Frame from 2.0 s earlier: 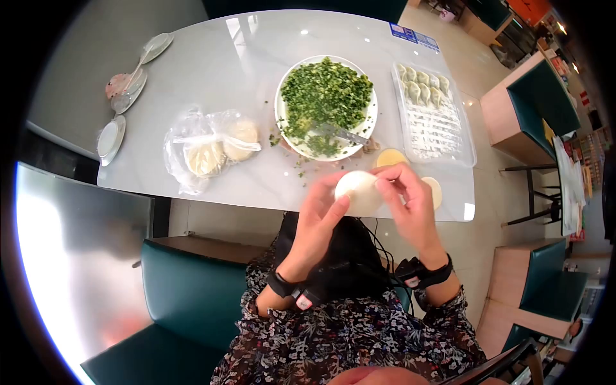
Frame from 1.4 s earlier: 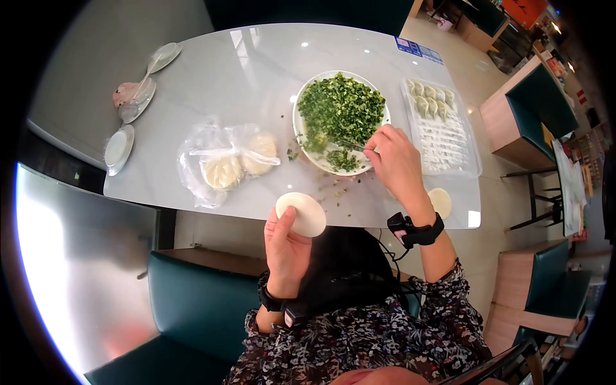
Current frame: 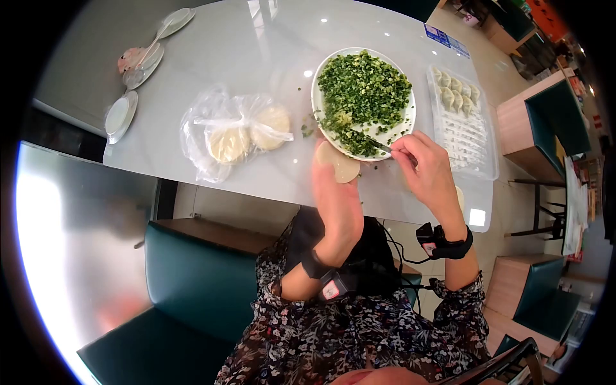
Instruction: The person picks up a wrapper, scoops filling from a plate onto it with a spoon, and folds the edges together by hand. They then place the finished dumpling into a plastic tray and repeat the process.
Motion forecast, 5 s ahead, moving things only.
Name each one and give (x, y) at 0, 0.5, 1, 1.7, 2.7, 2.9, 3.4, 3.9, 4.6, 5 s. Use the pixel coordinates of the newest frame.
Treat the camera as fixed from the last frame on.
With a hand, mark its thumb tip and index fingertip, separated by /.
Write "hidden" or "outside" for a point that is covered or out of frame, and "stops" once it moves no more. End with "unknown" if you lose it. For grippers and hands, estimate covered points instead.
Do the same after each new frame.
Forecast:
round dumpling wrapper: (339, 162) (339, 162) (338, 162) (334, 161) (327, 170) (323, 176) (327, 172) (327, 179) (330, 188) (330, 189)
metal filling spoon: (377, 144) (363, 164) (375, 160) (361, 156) (361, 171) (357, 179) (382, 167) (367, 171) (363, 185) (366, 180)
left hand: (328, 155)/(330, 129) (327, 155)/(325, 129) (327, 158)/(327, 133) (316, 151)/(326, 129) (306, 164)/(322, 145) (303, 169)/(321, 151) (308, 165)/(324, 149) (307, 171)/(325, 156) (304, 179)/(333, 162) (306, 178)/(333, 161)
right hand: (399, 149)/(399, 147) (385, 179)/(381, 173) (391, 170)/(392, 165) (386, 170)/(377, 157) (383, 190)/(373, 178) (380, 196)/(368, 188) (400, 180)/(398, 175) (390, 187)/(388, 180) (384, 184)/(382, 185) (384, 181)/(382, 181)

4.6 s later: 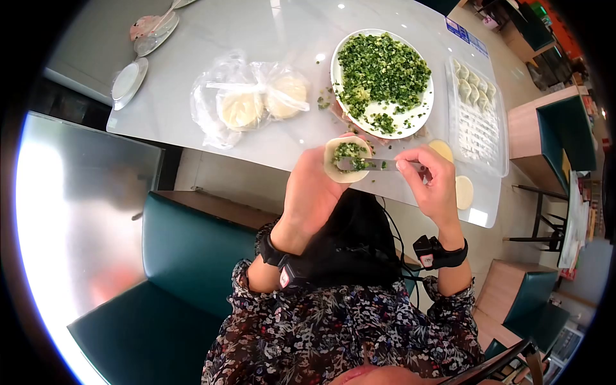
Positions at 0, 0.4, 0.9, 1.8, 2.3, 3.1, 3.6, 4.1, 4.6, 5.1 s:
round dumpling wrapper: (347, 159) (348, 159) (346, 155) (397, 156) (430, 166) (426, 170) (411, 162) (403, 165) (408, 172) (402, 171)
metal filling spoon: (376, 165) (380, 160) (399, 113) stops
left hand: (323, 146)/(353, 134) (326, 145)/(353, 132) (321, 138)/(349, 128) (380, 137)/(401, 133) (418, 157)/(432, 142) (424, 178)/(435, 147) (411, 172)/(427, 140) (406, 175)/(418, 146) (402, 183)/(426, 147) (404, 181)/(425, 144)
right hand: (403, 160)/(400, 161) (402, 156)/(401, 157) (425, 117)/(426, 114) (418, 170)/(423, 166) (445, 180)/(452, 174) (448, 185)/(463, 170) (430, 174)/(442, 154) (425, 169)/(431, 163) (424, 175)/(432, 161) (423, 174)/(428, 165)

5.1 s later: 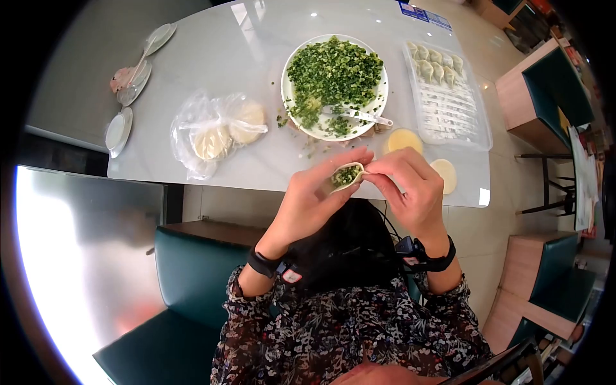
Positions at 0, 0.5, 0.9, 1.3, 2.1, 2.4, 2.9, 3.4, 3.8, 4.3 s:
round dumpling wrapper: (346, 176) (348, 179) (351, 182) (351, 173) (353, 177) (357, 179) (358, 178) (367, 170) (351, 159) (356, 165)
left hand: (352, 185)/(364, 144) (360, 185)/(361, 134) (359, 187)/(358, 133) (368, 185)/(367, 148) (362, 184)/(368, 158) (366, 184)/(372, 157) (363, 186)/(366, 167) (371, 178)/(373, 159) (351, 162)/(351, 137) (356, 171)/(355, 144)
right hand: (372, 174)/(370, 165) (369, 177)/(368, 169) (368, 174)/(366, 163) (372, 165)/(373, 162) (366, 171)/(365, 164) (366, 177)/(365, 168) (359, 176)/(353, 157) (359, 167)/(351, 154) (376, 168)/(382, 151) (382, 165)/(385, 155)

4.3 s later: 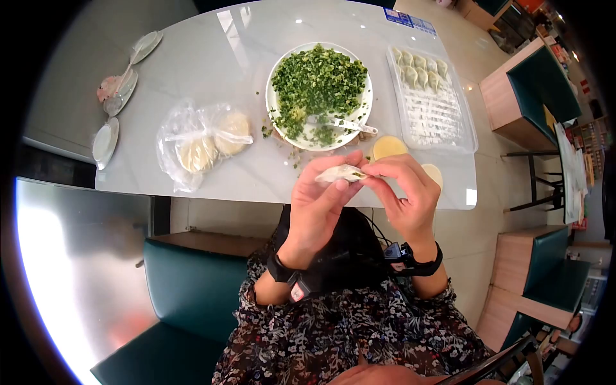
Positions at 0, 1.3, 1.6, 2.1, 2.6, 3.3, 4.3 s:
round dumpling wrapper: (342, 174) (346, 188) (361, 188) (363, 185) (366, 200) (364, 210) (362, 223)
left hand: (342, 180)/(341, 154) (360, 184)/(352, 126) (365, 176)/(379, 154) (352, 163)/(379, 176) (351, 177)/(370, 192) (350, 191)/(364, 195) (369, 219)/(359, 198)
right hand: (368, 173)/(370, 163) (365, 178)/(367, 173) (368, 172)/(369, 167) (369, 164)/(344, 154) (368, 170)/(338, 176) (370, 180)/(340, 184) (369, 198)/(340, 201)

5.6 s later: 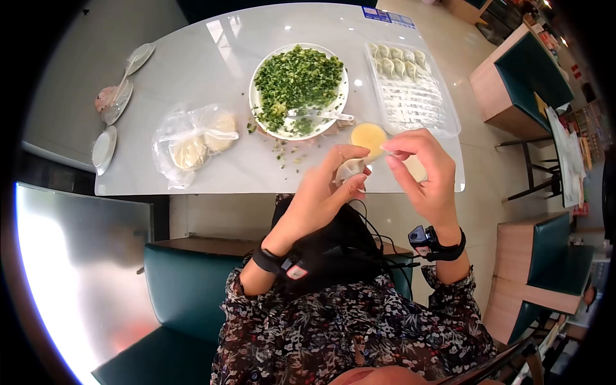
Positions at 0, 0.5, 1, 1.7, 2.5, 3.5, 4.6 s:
round dumpling wrapper: (350, 170) (400, 158) (433, 70) (426, 72) stops
round dumpling wrapper: (416, 168) (416, 168) (416, 168) (416, 168) (414, 166) (385, 159) (372, 141)
left hand: (362, 175)/(365, 151) (392, 178)/(400, 127) (359, 172)/(362, 141) (350, 174)/(353, 152) (352, 193)/(353, 173) (346, 192)/(348, 170) (325, 191)/(328, 169)
right hand: (392, 156)/(387, 144) (416, 157)/(419, 153) (442, 64)/(442, 67) (428, 174)/(429, 161) (428, 163)/(434, 154) (400, 140)/(407, 140) (369, 158)/(370, 131)

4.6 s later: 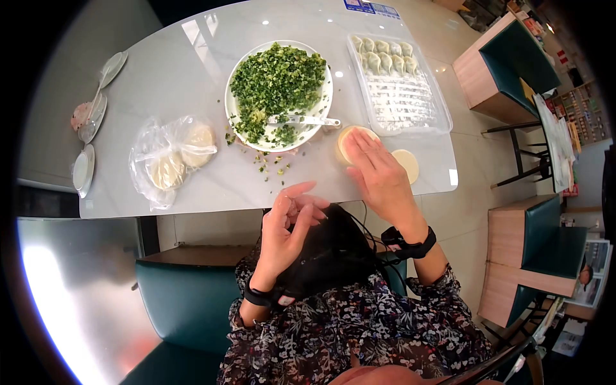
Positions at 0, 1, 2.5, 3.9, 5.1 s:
metal filling spoon: (304, 120) (304, 120) (323, 60) (278, 120) (266, 148)
round dumpling wrapper: (356, 144) (372, 136) (228, 183) (225, 147) (232, 147)
left hand: (309, 204)/(311, 181) (318, 187)/(321, 164) (203, 186)/(217, 163) (211, 151)/(217, 129) (220, 149)/(221, 125)
right hand: (354, 165)/(354, 136) (383, 134)/(369, 126) (340, 68)/(340, 63) (283, 118)/(278, 114) (276, 155)/(269, 148)

